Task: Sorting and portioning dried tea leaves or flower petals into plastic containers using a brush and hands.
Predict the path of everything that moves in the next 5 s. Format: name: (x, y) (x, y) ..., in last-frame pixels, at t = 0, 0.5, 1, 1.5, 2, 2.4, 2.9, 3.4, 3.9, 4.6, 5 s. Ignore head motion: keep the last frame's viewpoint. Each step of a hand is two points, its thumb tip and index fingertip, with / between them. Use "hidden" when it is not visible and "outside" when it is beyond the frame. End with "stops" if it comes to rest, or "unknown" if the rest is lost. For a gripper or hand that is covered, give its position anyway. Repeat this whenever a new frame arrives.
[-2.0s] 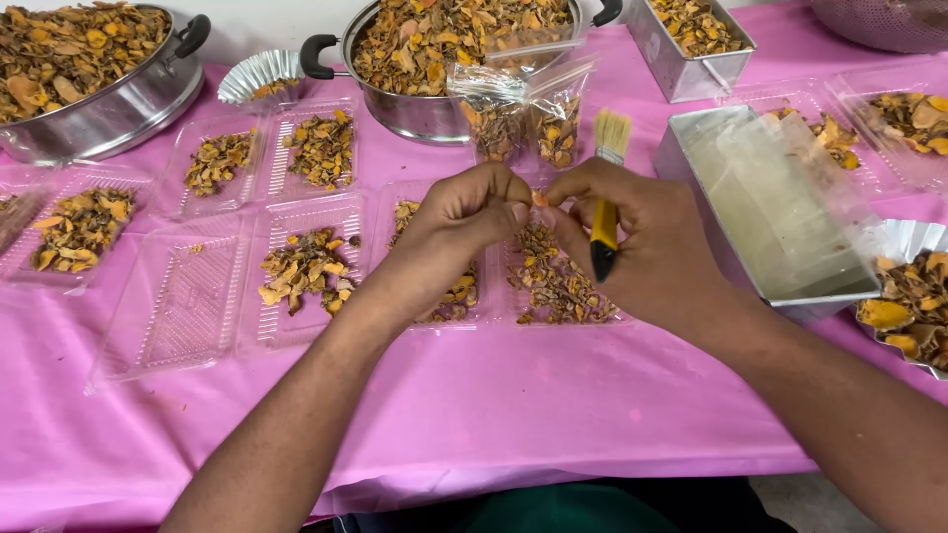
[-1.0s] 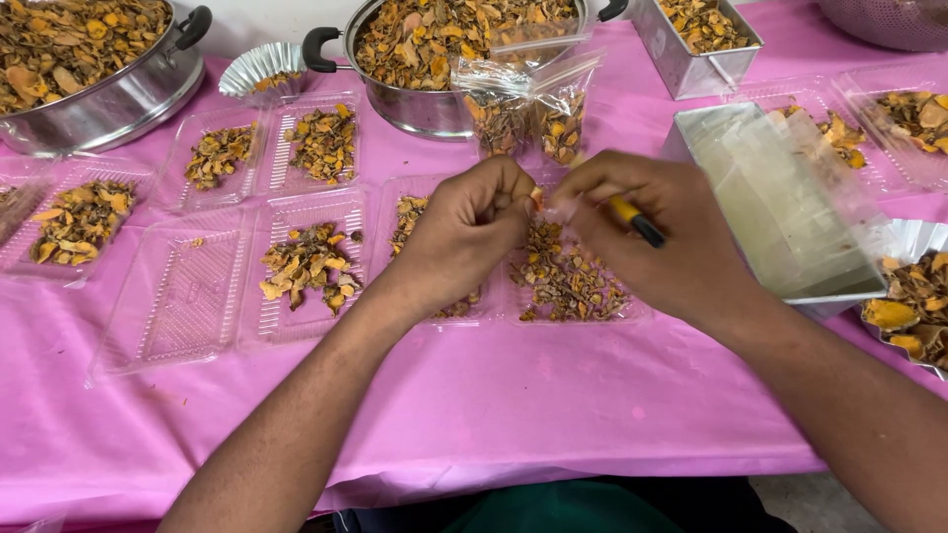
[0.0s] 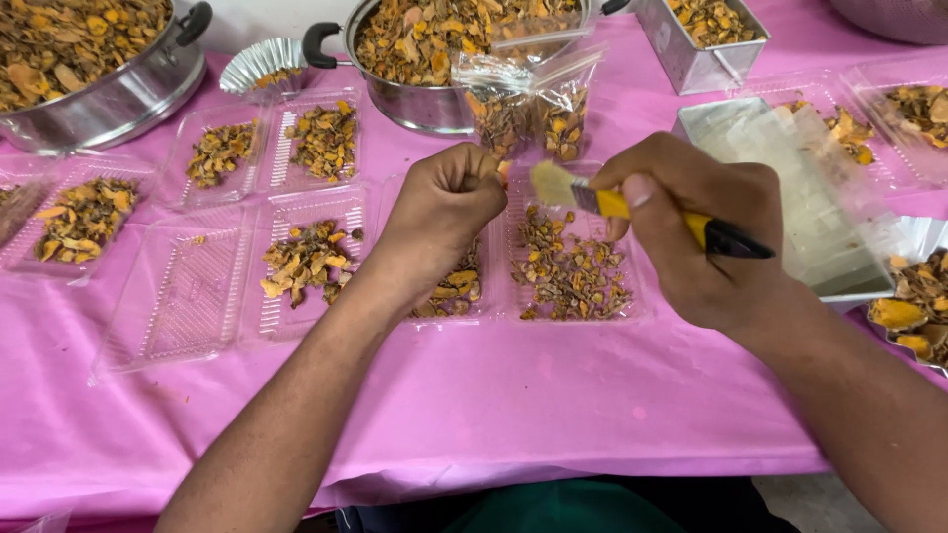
yellow-handled paintbrush: (637, 209) (601, 206) (565, 228) (611, 186) (622, 178) (605, 186) (618, 197) (610, 225) (599, 155) (595, 200) (631, 169)
small dried orange piece: hidden hidden hidden hidden (549, 204) (541, 201) (515, 177) (511, 180) (521, 183) (544, 198) (527, 187)
left hand: (498, 196)/(478, 205) (290, 269)/(301, 265) (487, 180)/(481, 163) (508, 219)/(512, 218) (543, 220)/(558, 226) (534, 211)/(547, 216) (504, 191)/(496, 202) (504, 188)/(495, 201) (511, 193)/(496, 206) (534, 208)/(536, 220) (515, 198)/(505, 211)
right hand: (633, 178)/(600, 189) (577, 237)/(544, 224) (544, 277)/(527, 264) (567, 218)/(556, 207) (564, 210)/(564, 197) (554, 191)/(544, 197) (663, 201)/(605, 165) (632, 194)/(581, 211) (566, 203)/(552, 184) (552, 202)/(551, 212) (618, 169)/(598, 159)

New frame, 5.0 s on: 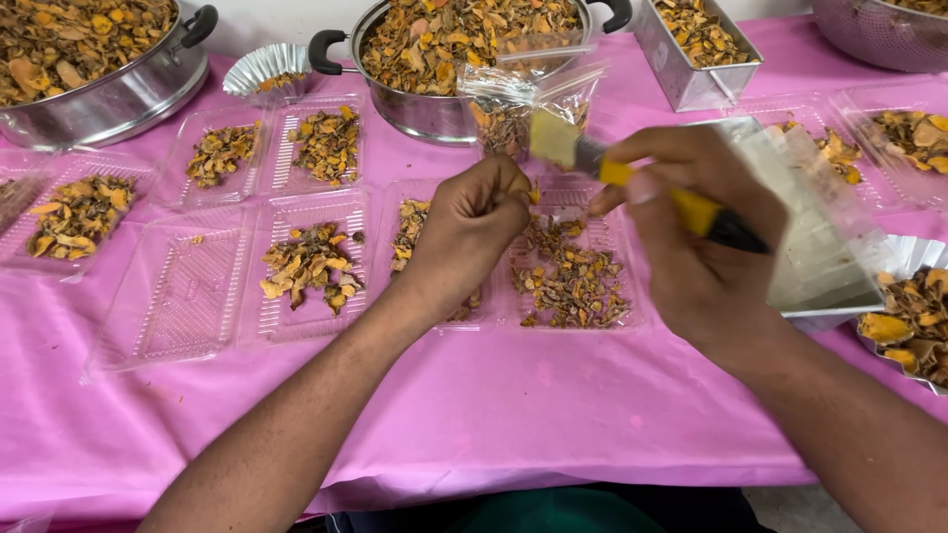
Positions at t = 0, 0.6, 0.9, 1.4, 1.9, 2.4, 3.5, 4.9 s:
yellow-handled paintbrush: (640, 181) (617, 229) (602, 203) (593, 223) (575, 232) (592, 225) (636, 207) (593, 243)
small dried orange piece: (533, 195) (506, 182) hidden hidden hidden hidden hidden hidden
small dried orange piece: hidden hidden hidden hidden hidden (555, 236) (519, 193) (489, 170)
left hand: (521, 206)/(512, 218) (503, 190)/(486, 203) (363, 206)/(333, 155) (308, 188)/(292, 173) (371, 194)/(382, 161) (533, 246)/(538, 254) (513, 200)/(502, 217) (476, 171)/(475, 176)
right hand: (627, 180)/(607, 170) (616, 207)/(584, 213) (582, 205)/(572, 218) (585, 264)/(562, 258) (573, 279)/(565, 287) (582, 244)/(569, 246) (631, 184)/(615, 207) (583, 250)/(587, 256)

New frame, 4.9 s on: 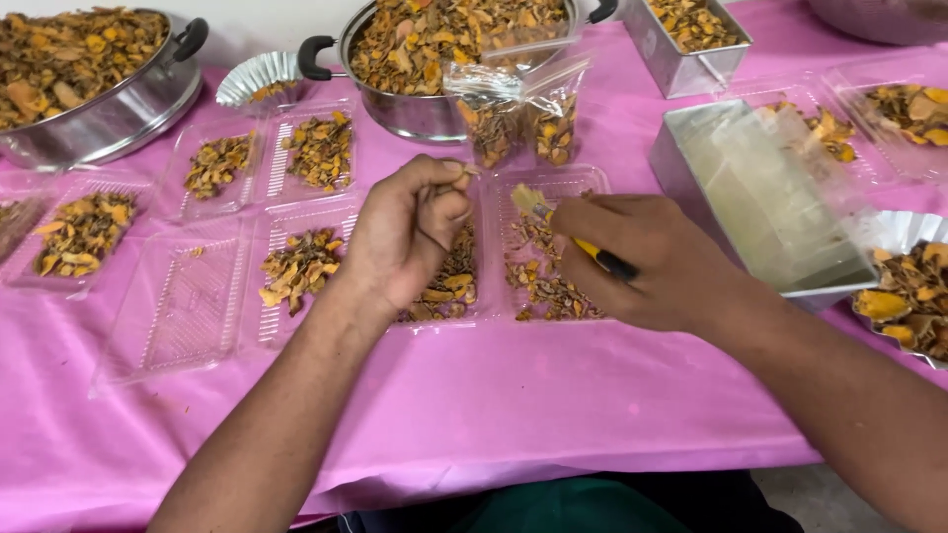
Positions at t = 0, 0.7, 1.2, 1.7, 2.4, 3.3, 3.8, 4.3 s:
yellow-handled paintbrush: (575, 235) (576, 200) (563, 226) (597, 183) (583, 173) (587, 180) (558, 205) (572, 219)
small dried orange piece: hidden hidden hidden (537, 209) (514, 202) (503, 197) (524, 228) (528, 216)
left hand: (458, 170)/(456, 175) (309, 246)/(312, 245) (498, 239)/(497, 238) (537, 213)/(534, 231) (511, 213)/(505, 224) (494, 206)/(487, 220) (511, 232)/(507, 235) (530, 223)/(538, 232)
right hand: (565, 243)/(569, 248) (567, 247)/(534, 250) (543, 280)/(548, 279) (541, 209)/(549, 210) (553, 191)/(527, 164) (582, 194)/(557, 183) (537, 233)/(521, 222) (542, 219)/(530, 223)

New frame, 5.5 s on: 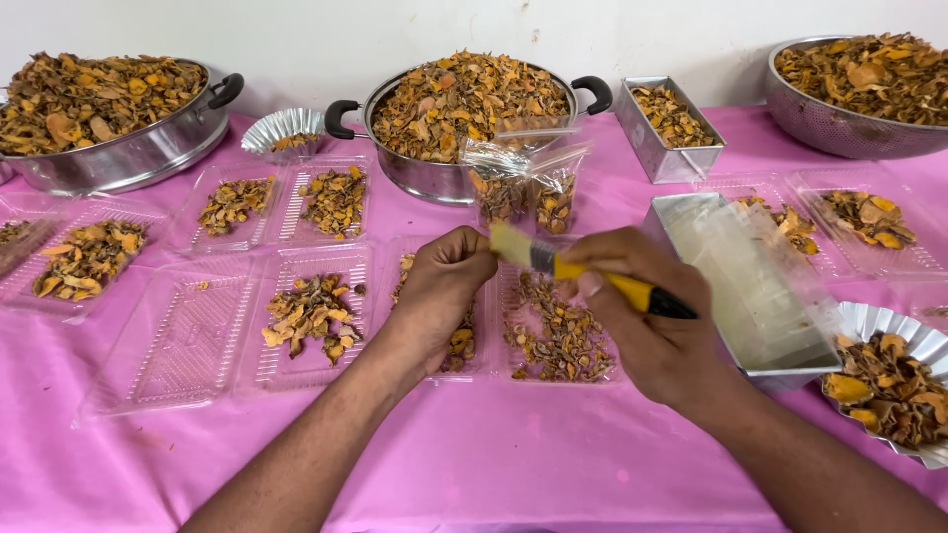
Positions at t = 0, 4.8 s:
yellow-handled paintbrush: (587, 272) (679, 296)
left hand: (493, 265)/(497, 268) (504, 310)/(499, 311)
right hand: (582, 279)/(560, 264) (692, 285)/(645, 288)

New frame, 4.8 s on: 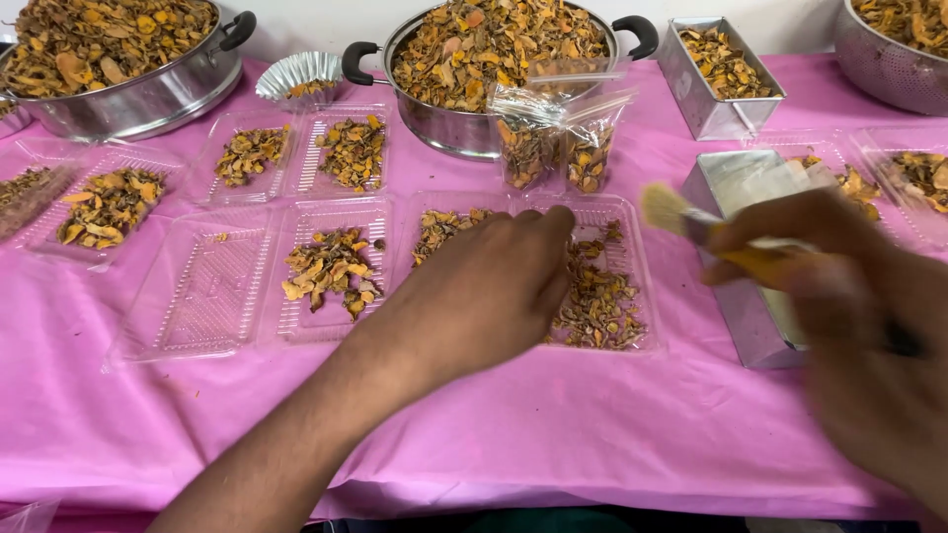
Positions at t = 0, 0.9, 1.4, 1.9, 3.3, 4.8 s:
yellow-handled paintbrush: (763, 264) (585, 278) (581, 283) (666, 212) (638, 233) (634, 256)
small dried orange piece: hidden hidden hidden hidden (575, 253) (531, 201)
left hand: (548, 273)/(541, 274) (531, 286)/(540, 258) (521, 278)/(522, 255) (550, 307)/(554, 282) (559, 264)/(560, 261) (526, 203)/(531, 215)
right hand: (789, 251)/(716, 254) (574, 299)/(555, 269) (577, 305)/(551, 272) (623, 264)/(589, 248) (594, 263)/(586, 250) (661, 267)/(619, 241)

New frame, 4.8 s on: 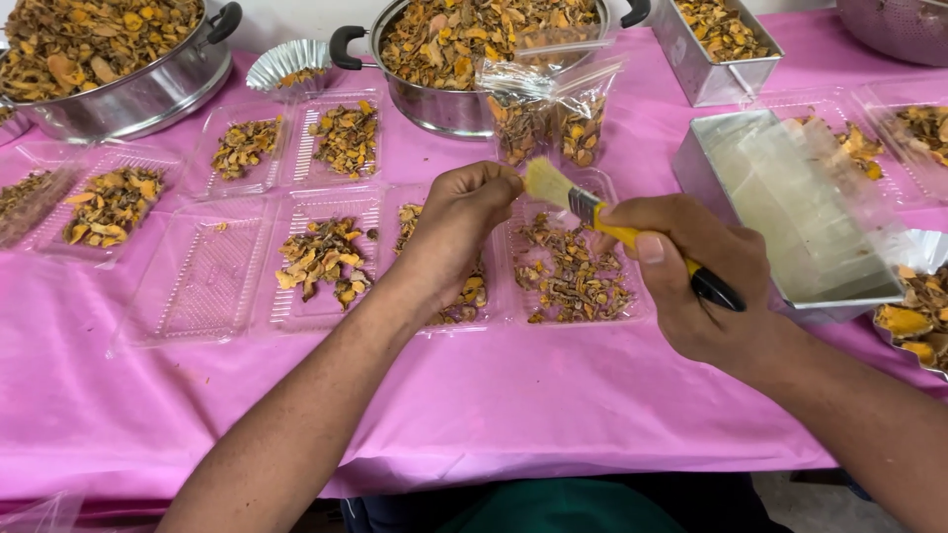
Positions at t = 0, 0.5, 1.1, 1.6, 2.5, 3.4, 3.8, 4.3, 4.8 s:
yellow-handled paintbrush: (625, 230) (595, 201) (617, 203) (641, 232) (610, 217) (603, 227) (602, 227) (648, 213) (611, 261)
small dried orange piece: (523, 181) (567, 229) (581, 217) (528, 189) hidden hidden hidden hidden hidden
small dried orange piece: hidden hidden hidden hidden hidden (563, 249) (561, 245) (526, 203) (524, 201)
left hand: (519, 183)/(524, 195) (551, 235)/(556, 239) (573, 226)/(556, 236) (525, 204)/(516, 215) (304, 199)/(310, 175) (550, 250)/(566, 259) (545, 255)/(553, 261) (520, 217)/(513, 225) (522, 220)/(520, 227)
right hand: (651, 239)/(610, 216) (585, 240)/(566, 222) (588, 215)/(588, 217) (636, 234)/(620, 212) (590, 255)/(569, 242) (579, 263)/(564, 255) (574, 262)/(562, 244) (652, 220)/(624, 183) (606, 269)/(577, 253)

